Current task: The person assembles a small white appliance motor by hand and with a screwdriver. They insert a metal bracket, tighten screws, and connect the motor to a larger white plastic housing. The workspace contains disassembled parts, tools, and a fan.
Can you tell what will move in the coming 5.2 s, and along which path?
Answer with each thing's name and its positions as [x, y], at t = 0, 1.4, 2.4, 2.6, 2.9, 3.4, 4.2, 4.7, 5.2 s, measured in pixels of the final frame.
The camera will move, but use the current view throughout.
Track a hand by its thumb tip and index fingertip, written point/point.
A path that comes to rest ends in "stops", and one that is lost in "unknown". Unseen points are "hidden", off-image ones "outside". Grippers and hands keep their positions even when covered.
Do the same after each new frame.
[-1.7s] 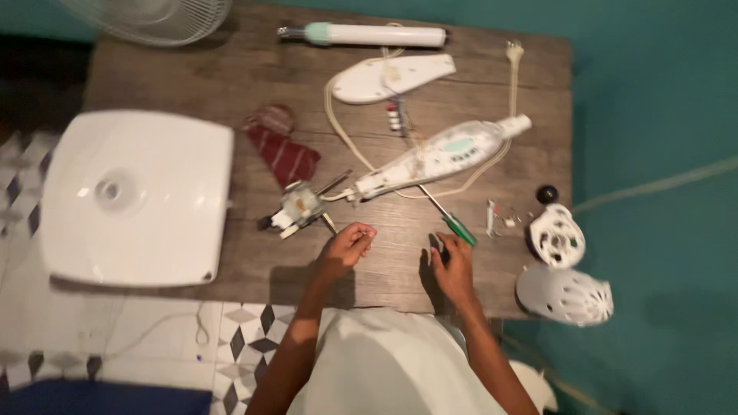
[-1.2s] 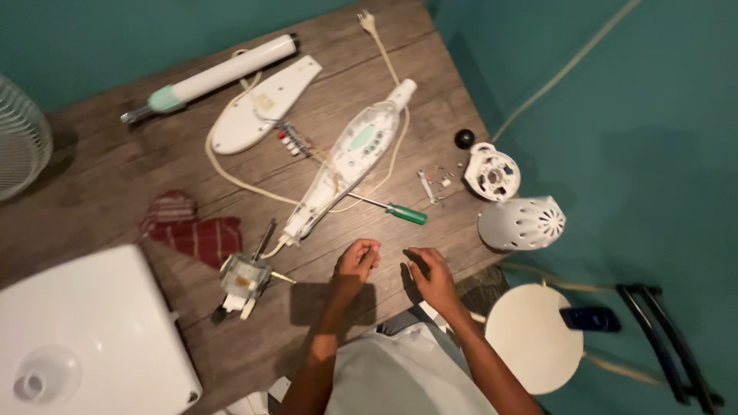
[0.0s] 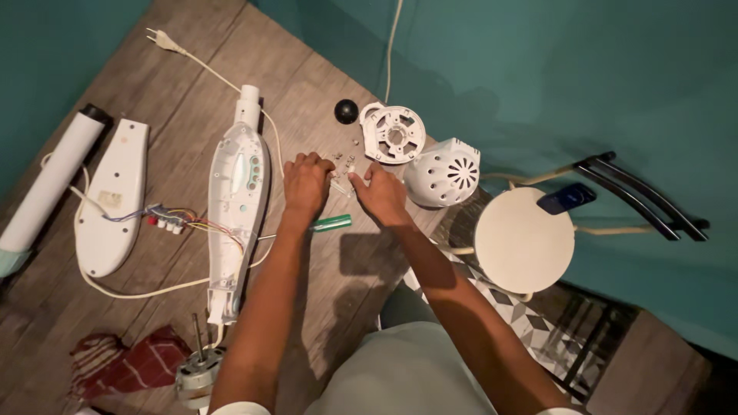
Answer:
small white plastic bushing: [351, 169] [298, 286] [209, 392] [208, 389] [197, 390] [182, 399] [185, 395] [183, 390] [179, 387]
left hand: [331, 176]/[332, 169] [277, 294]/[276, 289] outside outside outside outside [196, 412]/[196, 412] [188, 395]/[188, 395] [185, 389]/[186, 383]
right hand: [351, 176]/[370, 179] [306, 282]/[303, 278] [215, 388]/[215, 385] [210, 388]/[209, 383] [203, 384]/[200, 378] [188, 387]/[186, 391] [189, 383]/[187, 389] [189, 383]/[186, 387] [198, 388]/[188, 383]

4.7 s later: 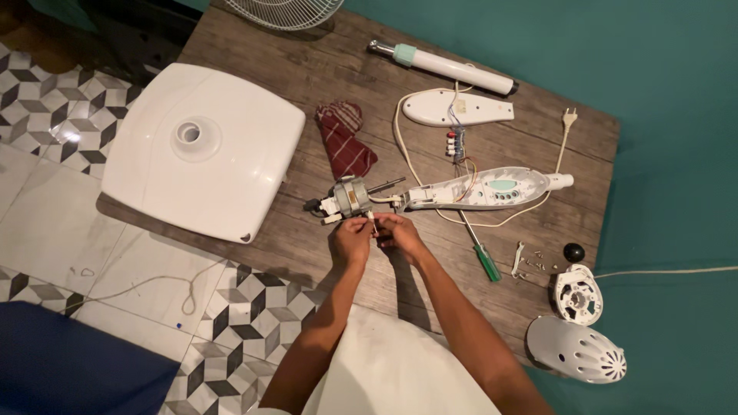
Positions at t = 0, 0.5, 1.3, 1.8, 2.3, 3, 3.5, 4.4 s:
left hand: [371, 221]/[366, 220] [371, 217]/[370, 215] [372, 219]/[381, 204] [373, 220]/[378, 212] [375, 213]/[380, 211] [376, 213]/[384, 206] stops
right hand: [382, 220]/[373, 217] [377, 227]/[374, 217] [381, 222]/[377, 221] [379, 221]/[375, 221] [412, 243]/[408, 241] [419, 241]/[416, 240] [416, 250]/[414, 246] [415, 211]/[437, 191]

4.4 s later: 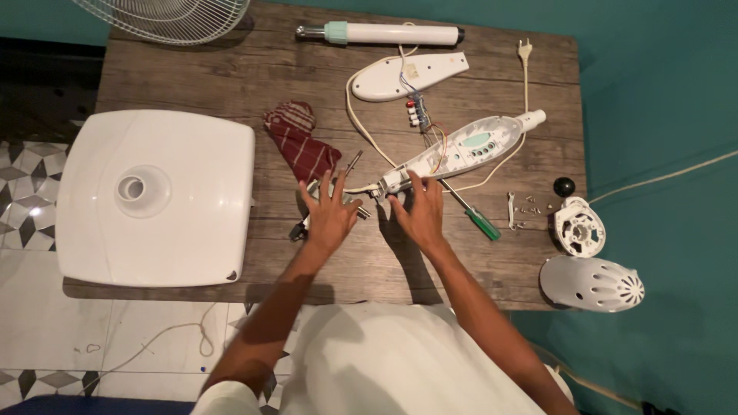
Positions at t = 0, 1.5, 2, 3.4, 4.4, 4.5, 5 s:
grey metal fan motor: [323, 198] [337, 192] [352, 184] [352, 193] [347, 187] stops
flat metal link bracket: [511, 210] [511, 210] [511, 210] [509, 215] [405, 220] [402, 223] [394, 231]
left hand: [356, 216]/[359, 203] [359, 207]/[362, 199] [374, 196]/[377, 187] [378, 204]/[382, 186] [383, 219]/[388, 208] [378, 218]/[382, 209] [369, 227]/[372, 227]
right hand: [392, 200]/[408, 173] [395, 213]/[391, 194] [400, 219]/[393, 200] [505, 230]/[515, 224] [420, 236]/[420, 233] stops

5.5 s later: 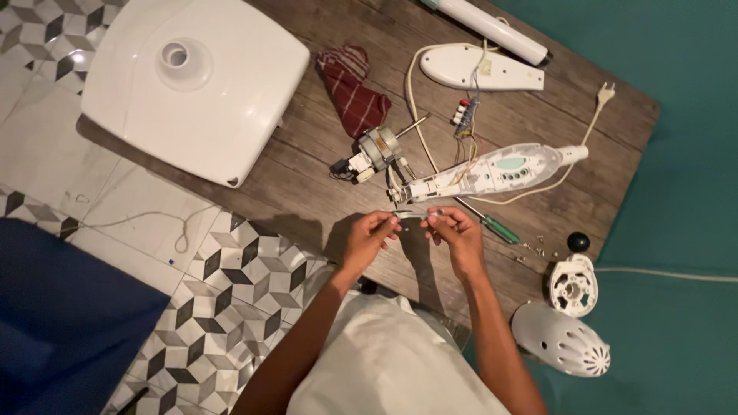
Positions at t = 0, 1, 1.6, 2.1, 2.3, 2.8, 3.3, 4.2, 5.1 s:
flat metal link bracket: [413, 213] [412, 215] [404, 191] [397, 194] [390, 198] [391, 200] [386, 202] [388, 200] [399, 209]
left hand: [394, 221]/[397, 220] [389, 223]/[394, 224] [392, 194]/[394, 196] [389, 200]/[386, 194] [387, 202]/[393, 192] stops
right hand: [433, 217]/[430, 211] [431, 225]/[426, 215] [421, 193]/[420, 186] [414, 190]/[414, 189] [400, 192]/[403, 190] [399, 195]/[402, 189] [386, 200]/[397, 199] [388, 201]/[393, 200] [410, 225]/[408, 208]

